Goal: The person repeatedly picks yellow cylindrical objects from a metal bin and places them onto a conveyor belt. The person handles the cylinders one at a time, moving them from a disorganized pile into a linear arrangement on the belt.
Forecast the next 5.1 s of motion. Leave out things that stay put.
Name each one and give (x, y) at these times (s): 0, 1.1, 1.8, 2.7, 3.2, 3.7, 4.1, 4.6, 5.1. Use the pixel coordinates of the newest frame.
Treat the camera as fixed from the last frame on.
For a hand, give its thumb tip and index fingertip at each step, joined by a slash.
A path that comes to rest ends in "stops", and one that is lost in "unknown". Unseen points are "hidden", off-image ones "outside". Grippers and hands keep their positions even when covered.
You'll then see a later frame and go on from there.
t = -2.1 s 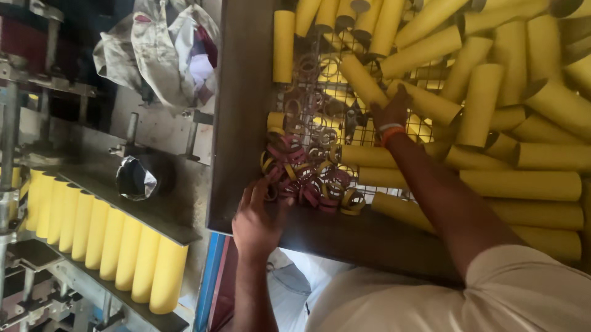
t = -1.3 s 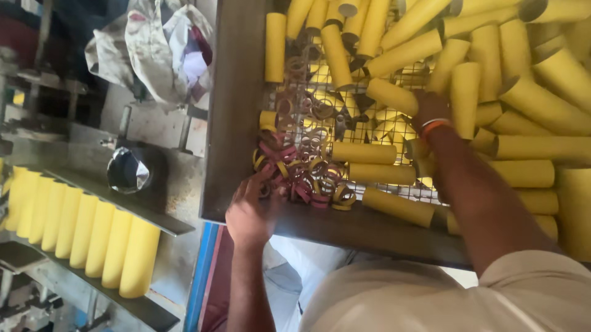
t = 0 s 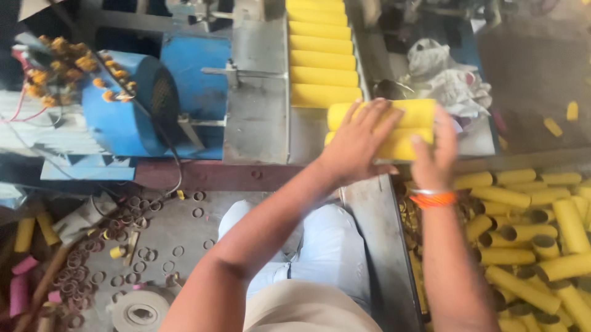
pair of yellow tubes: (383, 129) (301, 102) (301, 102) (301, 102) (301, 102) hidden hidden hidden hidden
pair of yellow tubes: (408, 275) (408, 275) hidden (385, 128) (312, 121) (308, 100) stops
pair of yellow tubes: hidden hidden hidden hidden hidden hidden hidden (474, 236) (377, 141)
left hand: (393, 172)/(397, 110) (431, 233)/(446, 204) (428, 225)/(437, 200) (375, 170)/(358, 111) (328, 159)/(325, 104) (432, 258)/(451, 231) (407, 253)/(427, 235) (450, 241)/(462, 202) (365, 180)/(360, 130)
right hand: (412, 135)/(430, 105) (401, 245)/(403, 233) (361, 264)/(357, 258) (426, 127)/(437, 102) (402, 164)/(404, 158) (423, 289)/(432, 278) (399, 308)/(402, 310) (503, 251)/(509, 238) (415, 135)/(421, 118)

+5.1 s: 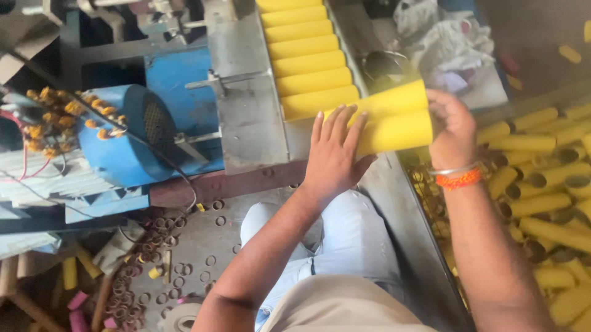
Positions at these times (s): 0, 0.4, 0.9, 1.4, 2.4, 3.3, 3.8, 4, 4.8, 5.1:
pair of yellow tubes: (383, 120) (344, 120) (318, 123) (308, 82) (308, 82) (308, 82) (308, 82) hidden hidden hidden
pair of yellow tubes: hidden hidden hidden hidden (452, 210) (351, 106) (318, 113) (308, 84) stops
left hand: (376, 159)/(367, 110) (358, 155)/(342, 97) (348, 155)/(340, 101) (437, 220)/(450, 192) (433, 196)/(439, 165) (336, 142)/(324, 89) (327, 149)/(324, 94) (417, 181)/(428, 134) (447, 204)/(456, 183) (449, 202)/(460, 184)
right hand: (420, 108)/(424, 91) (376, 107)/(377, 94) (445, 173)/(445, 166) (433, 238)/(438, 219) (463, 191)/(456, 176) (379, 89)/(382, 72) (416, 123)/(419, 117) (458, 195)/(462, 192) (438, 181)/(439, 170) (491, 225)/(506, 215)

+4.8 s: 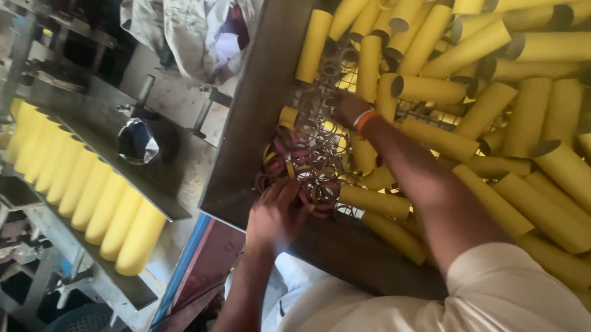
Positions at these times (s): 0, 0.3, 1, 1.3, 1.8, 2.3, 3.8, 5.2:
pair of yellow tubes: hidden (382, 159) (200, 265) outside outside outside outside outside
pair of yellow tubes: hidden hidden hidden hidden hidden hidden (333, 211) (143, 254)
left hand: (309, 206)/(297, 180) (303, 212)/(294, 189) (239, 269)/(191, 246) (164, 310)/(93, 312) (159, 292)/(83, 286) (173, 268)/(127, 261) (273, 272)/(255, 245) (181, 265)/(115, 248)
right hand: (339, 110)/(329, 99) (408, 113)/(412, 88) (293, 168)/(280, 142) (144, 231)/(116, 220) (112, 244)/(97, 243) (307, 171)/(305, 160) (325, 201)/(302, 175) (322, 152)/(321, 137)

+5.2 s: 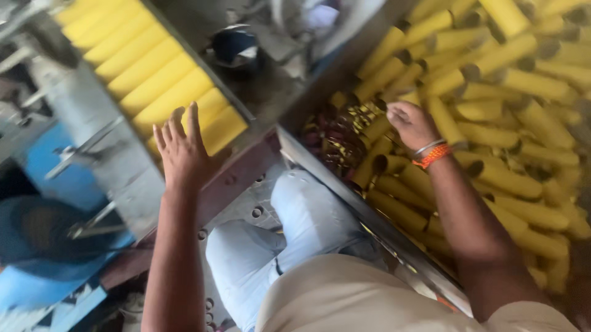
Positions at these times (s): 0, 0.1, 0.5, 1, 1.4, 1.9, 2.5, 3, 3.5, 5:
pair of yellow tubes: (203, 127) (180, 117) (180, 117) (180, 117) (180, 117) (180, 117) (180, 117) hidden hidden hidden
pair of yellow tubes: hidden hidden hidden (367, 151) (373, 84) (247, 125) (215, 127) (184, 126) stops
left hand: (238, 151)/(198, 101) (275, 145)/(242, 100) (365, 155)/(360, 125) (359, 154)/(351, 128) (314, 173)/(299, 150) (197, 177)/(183, 170) (222, 161)/(182, 123) (347, 157)/(332, 113) (357, 152)/(346, 128) (205, 200)/(180, 185)
right hand: (385, 118)/(386, 108) (399, 135)/(401, 126) (379, 157)/(381, 146) (374, 143)/(366, 137) (421, 72)/(419, 60) (286, 89)/(280, 77) (294, 92)/(288, 89) (403, 152)/(401, 138) (366, 137)/(370, 135) (263, 114)/(256, 99)

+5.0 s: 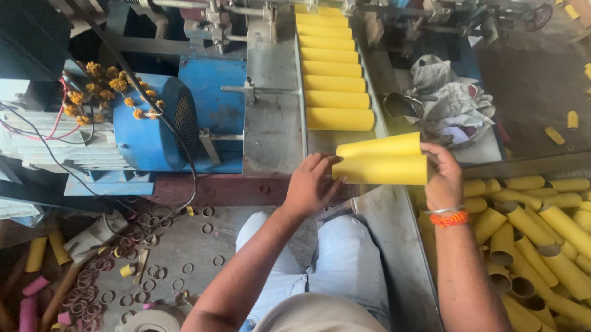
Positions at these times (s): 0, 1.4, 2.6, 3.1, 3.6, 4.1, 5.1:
pair of yellow tubes: (380, 160) (333, 114) (333, 114) (333, 114) (333, 114) hidden hidden
yellow tube: hidden hidden (439, 202) (338, 143) (332, 123) (327, 104) (327, 104)
yellow tube: hidden hidden (505, 263) (436, 205) (345, 158) (327, 121) (327, 121)
left hand: (344, 180)/(338, 157) (451, 236)/(452, 216) (444, 223)/(474, 186) (361, 158)/(365, 127) (359, 180)/(371, 147) (427, 216)/(442, 188) (447, 251)/(457, 233)
right hand: (417, 160)/(419, 147) (417, 248)/(429, 235) (516, 269)/(545, 243) (478, 216)/(501, 196) (444, 243)/(461, 225) (484, 302)/(493, 292) (433, 314)/(443, 306)

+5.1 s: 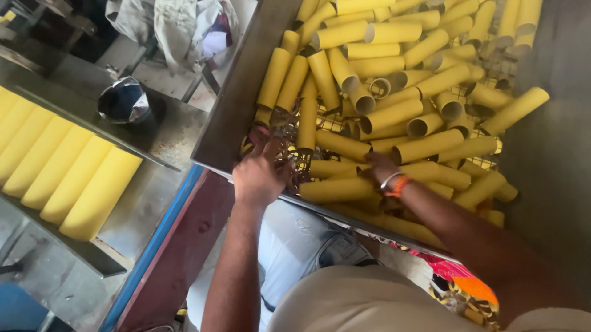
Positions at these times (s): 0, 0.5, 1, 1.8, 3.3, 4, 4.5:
pair of yellow tubes: (340, 180) (295, 144) outside outside stops
pair of yellow tubes: hidden hidden hidden hidden (339, 165) (188, 140) (113, 203)
left hand: (292, 164)/(281, 144) (281, 172)/(240, 135) (157, 228)/(57, 193) (260, 180)/(230, 140) (272, 157)/(257, 148) (202, 204)/(101, 165) (148, 229)/(72, 202)
right hand: (362, 169)/(363, 154) (346, 114)/(350, 83) (112, 172)/(90, 162) (334, 146)/(332, 134) (370, 153)/(363, 148) (225, 101)/(219, 78) (189, 136)/(175, 136)

